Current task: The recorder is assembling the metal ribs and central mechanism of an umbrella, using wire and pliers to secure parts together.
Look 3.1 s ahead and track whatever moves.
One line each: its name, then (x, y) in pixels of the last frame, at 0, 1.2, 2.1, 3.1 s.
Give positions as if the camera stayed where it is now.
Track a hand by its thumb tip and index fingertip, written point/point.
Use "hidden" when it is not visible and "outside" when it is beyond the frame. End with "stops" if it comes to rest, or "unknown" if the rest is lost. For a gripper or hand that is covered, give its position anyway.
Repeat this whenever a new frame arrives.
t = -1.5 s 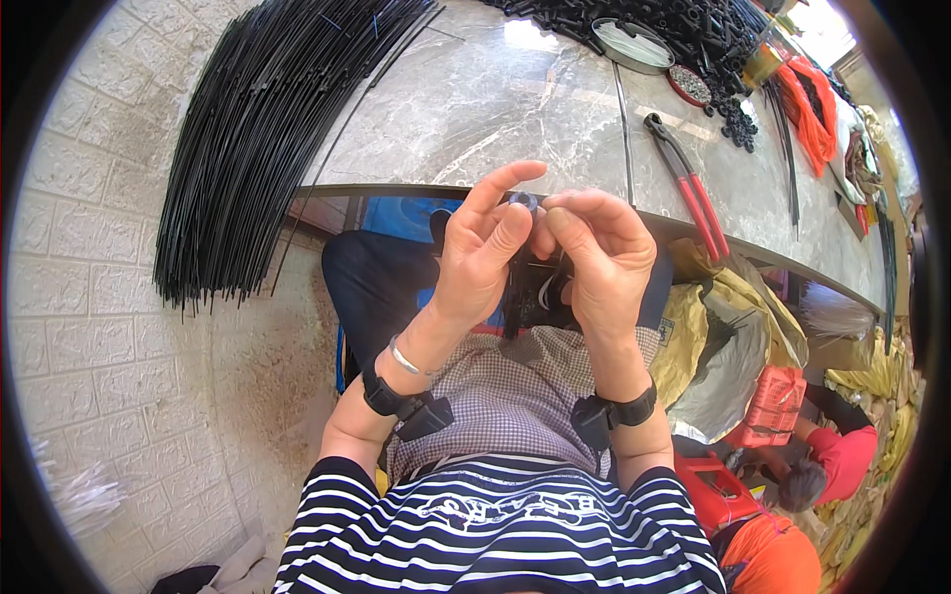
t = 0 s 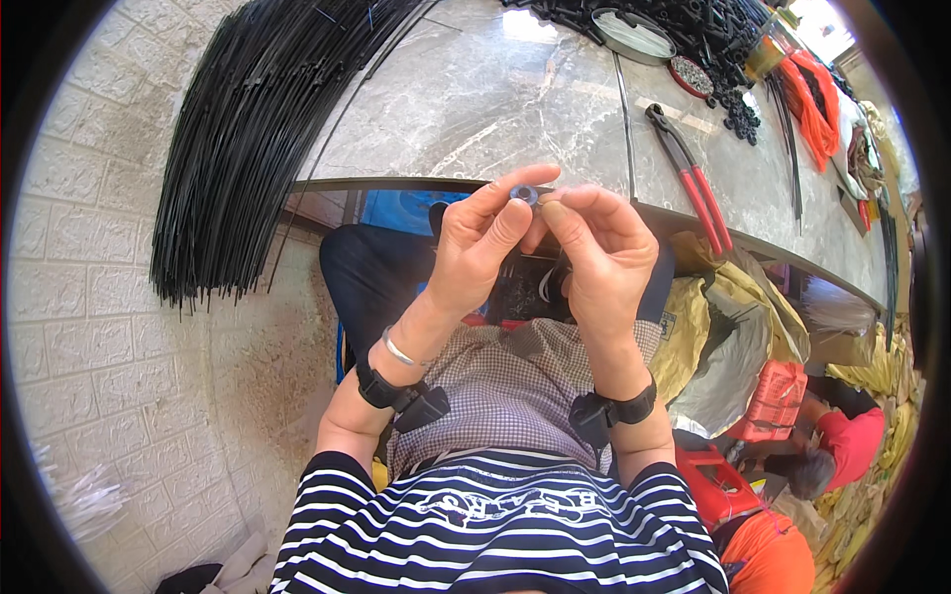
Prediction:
black umbrella rib assembly with central hub: (523, 196) (492, 197) (488, 222) (493, 210)
red-handled pliers: (688, 169) (682, 161) (568, 292) (584, 293)
left hand: (527, 208)/(550, 170) (472, 159)/(522, 179) (474, 155)/(537, 210) (480, 159)/(540, 195)
right hand: (554, 210)/(560, 193) (685, 192)/(700, 173) (609, 323)/(572, 317) (610, 328)/(581, 309)

